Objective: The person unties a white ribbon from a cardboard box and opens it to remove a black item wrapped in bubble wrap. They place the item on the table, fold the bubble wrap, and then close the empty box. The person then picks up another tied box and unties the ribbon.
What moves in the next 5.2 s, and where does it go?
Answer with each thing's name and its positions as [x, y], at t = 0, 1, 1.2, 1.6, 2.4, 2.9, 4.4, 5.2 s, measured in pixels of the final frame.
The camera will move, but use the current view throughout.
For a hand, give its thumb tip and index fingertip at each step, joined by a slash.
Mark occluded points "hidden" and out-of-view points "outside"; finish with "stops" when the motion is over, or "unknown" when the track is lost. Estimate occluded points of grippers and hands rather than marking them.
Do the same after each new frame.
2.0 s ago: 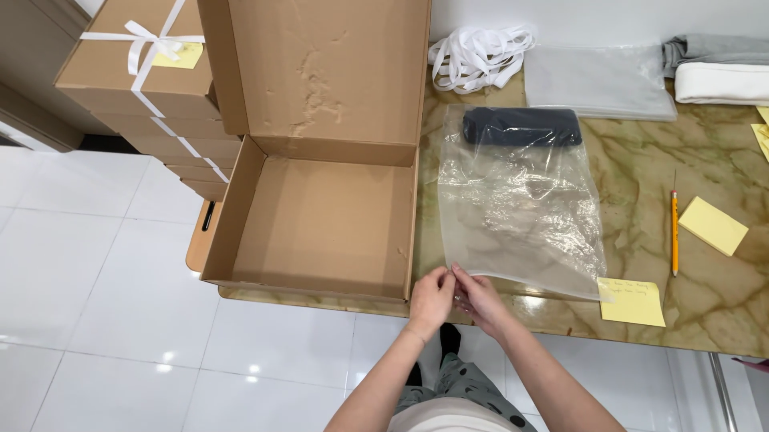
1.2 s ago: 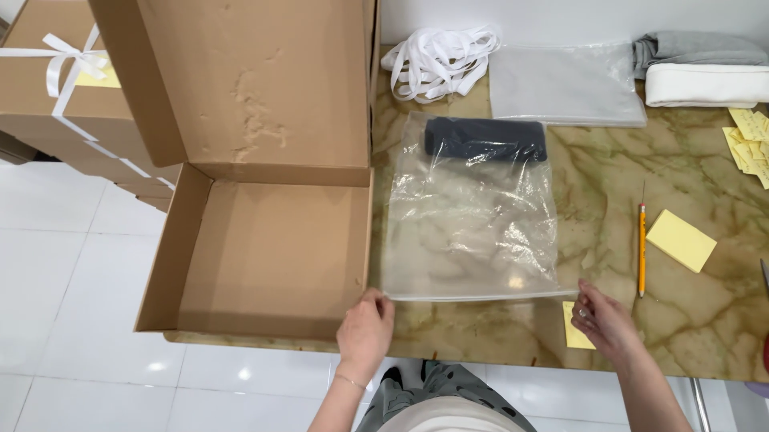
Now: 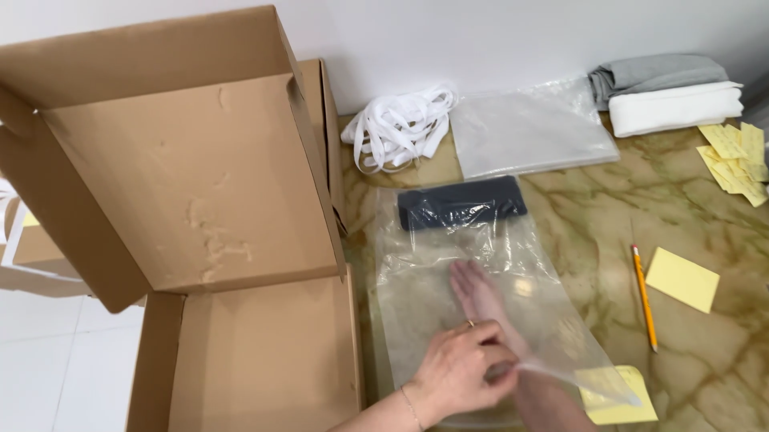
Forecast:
clear plastic zip bag: [481, 300] [479, 317] [461, 304] [458, 302] [453, 305] [459, 275] [457, 293] [455, 300]
folded black cloth: [461, 203] [459, 282] [474, 359] outside [471, 300] [469, 291] stops
left hand: [516, 375]/[514, 367] [467, 217]/[447, 202] [467, 250]/[447, 199] [451, 268]/[446, 203] [428, 302]/[415, 255] [433, 223]/[421, 198] [556, 431]/[551, 406] [582, 406]/[569, 402]
right hand: [465, 271]/[468, 262] [471, 288]/[474, 294] [488, 371]/[493, 367] outside [490, 302]/[497, 300] [481, 212]/[477, 189] [588, 422]/[565, 393] [583, 401]/[579, 402]

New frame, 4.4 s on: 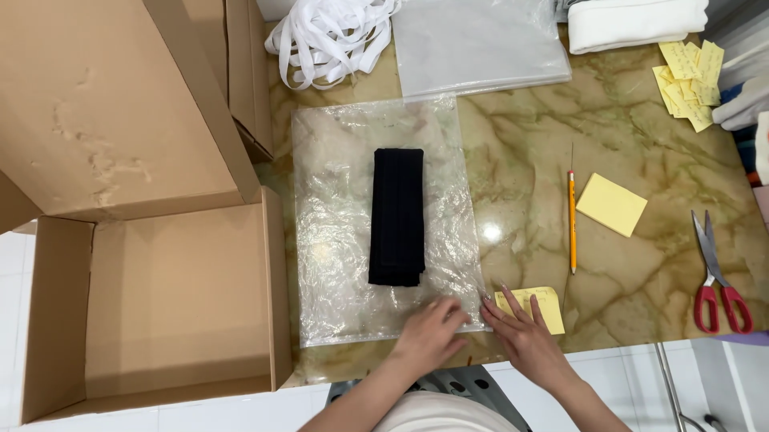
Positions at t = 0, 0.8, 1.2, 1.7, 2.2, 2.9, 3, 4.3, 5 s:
clear plastic zip bag: [384, 218] [382, 226] [384, 224] [387, 209] [377, 237] stops
folded black cloth: [398, 217] [398, 217] [398, 217] [398, 217] [398, 217] [405, 223] [432, 223] outside outside
left hand: [464, 341]/[463, 320] [493, 320]/[482, 317] [458, 324]/[448, 325] [314, 317]/[308, 321] [351, 277]/[333, 244] [421, 208]/[394, 201] [441, 214]/[422, 199] outside [475, 178]/[458, 162]
right hand: [499, 334]/[481, 310] [494, 316]/[490, 317] [493, 313]/[491, 311] [502, 285]/[505, 278] [497, 260]/[487, 233] [417, 196]/[409, 205] [447, 195]/[442, 196] outside [580, 159]/[573, 158]

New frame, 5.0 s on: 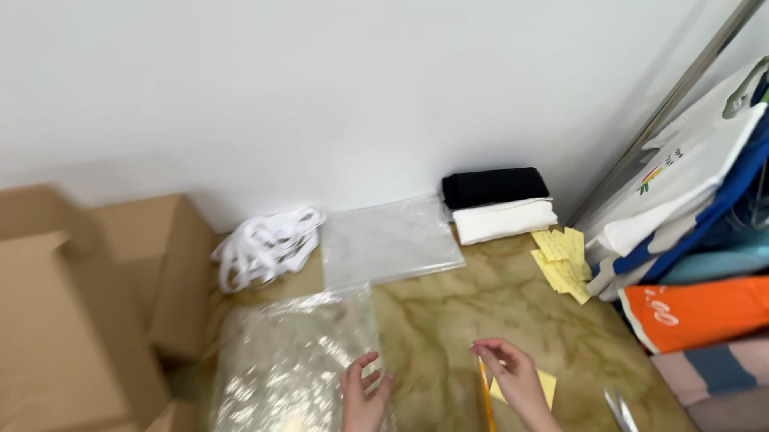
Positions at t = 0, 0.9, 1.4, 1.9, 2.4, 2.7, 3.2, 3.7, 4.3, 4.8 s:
plain cardboard mailer box: [60, 342] [60, 342] outside outside outside outside outside outside outside outside
left hand: [389, 373]/[374, 355] outside outside outside outside outside outside outside outside outside
right hand: [480, 349]/[475, 348] outside outside outside outside outside outside outside outside outside

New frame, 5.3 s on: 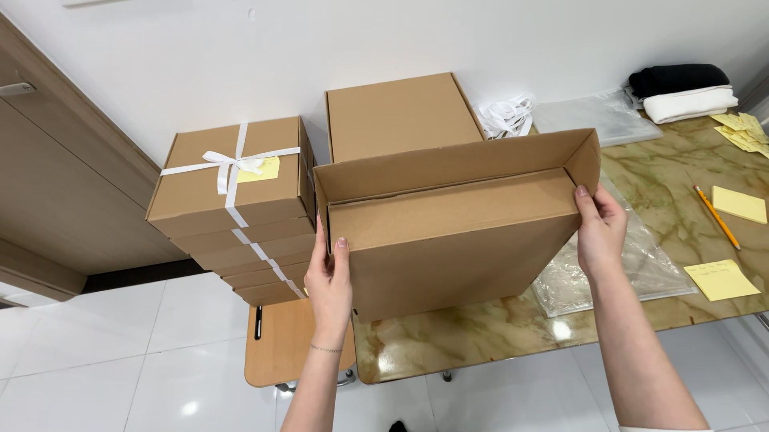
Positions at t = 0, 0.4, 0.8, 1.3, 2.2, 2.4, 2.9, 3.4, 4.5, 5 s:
plain cardboard mailer box: [454, 234] [453, 231] [456, 232] [462, 251] [453, 274] [446, 205] [407, 101] [406, 103] [392, 107] [392, 107]
left hand: [340, 243]/[318, 217] [313, 194]/[318, 176] [313, 197]/[325, 180] [350, 263]/[322, 228] [372, 357]/[373, 345] [356, 298]/[345, 285] [335, 147]/[324, 148] [343, 160]/[327, 160] [529, 337]/[531, 330] [541, 326]/[561, 303]
right hand: [580, 189]/[577, 176] [602, 154]/[581, 141] [607, 160]/[589, 160] [593, 228]/[596, 201] [566, 312]/[562, 303] [566, 250]/[556, 242] [490, 115]/[506, 128] [490, 116]/[507, 135] [643, 354]/[628, 350] [611, 336]/[613, 308]

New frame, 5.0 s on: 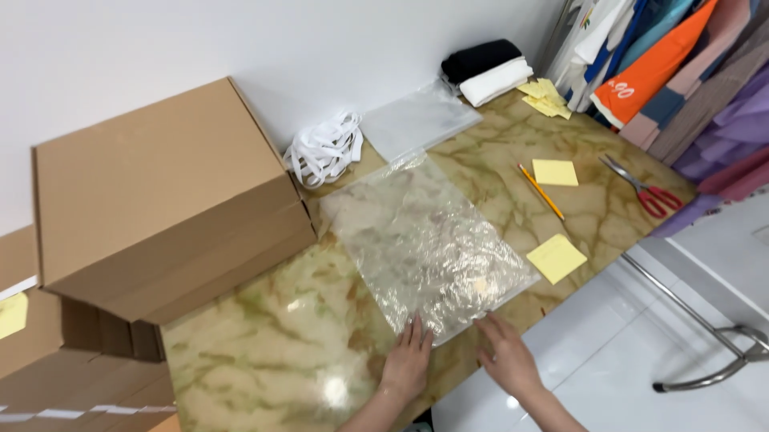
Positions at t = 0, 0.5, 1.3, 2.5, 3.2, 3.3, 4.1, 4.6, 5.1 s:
clear plastic zip bag: [425, 244] [427, 239] [451, 290] [431, 286] [426, 293] [430, 294] [438, 161] [414, 128] [418, 113]
left hand: [418, 361]/[431, 328] [414, 351]/[431, 327] [372, 286]/[377, 298] [428, 281]/[406, 258] [370, 326]/[348, 327] [373, 326]/[352, 332] [382, 176]/[375, 187] [373, 142]/[366, 152] [391, 134]/[376, 140]
right hand: [480, 349]/[474, 319] [472, 324]/[461, 305] [518, 236]/[513, 237] [445, 247]/[446, 222] [487, 266]/[500, 250] [485, 258]/[496, 255] [486, 129]/[490, 132] [454, 103]/[459, 100] [462, 110]/[463, 109]

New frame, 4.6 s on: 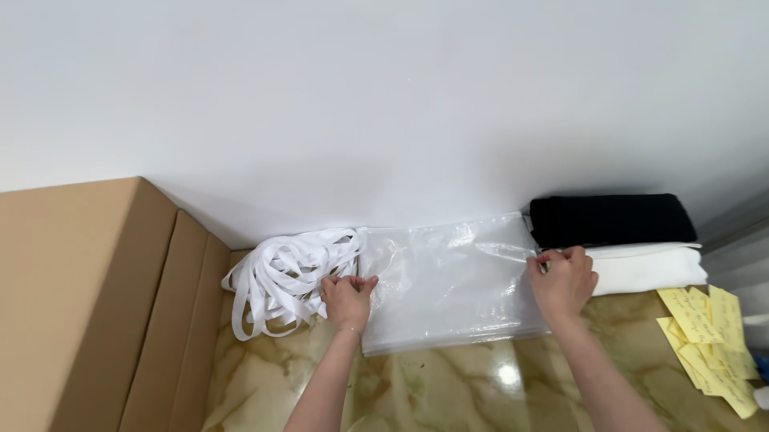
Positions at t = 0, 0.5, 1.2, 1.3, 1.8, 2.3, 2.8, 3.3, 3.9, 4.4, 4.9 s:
left hand: [375, 281]/[361, 288] [376, 320]/[354, 312] outside outside outside outside outside outside outside outside outside
right hand: [533, 264]/[543, 264] [524, 325]/[527, 321] outside outside outside outside outside outside outside outside outside

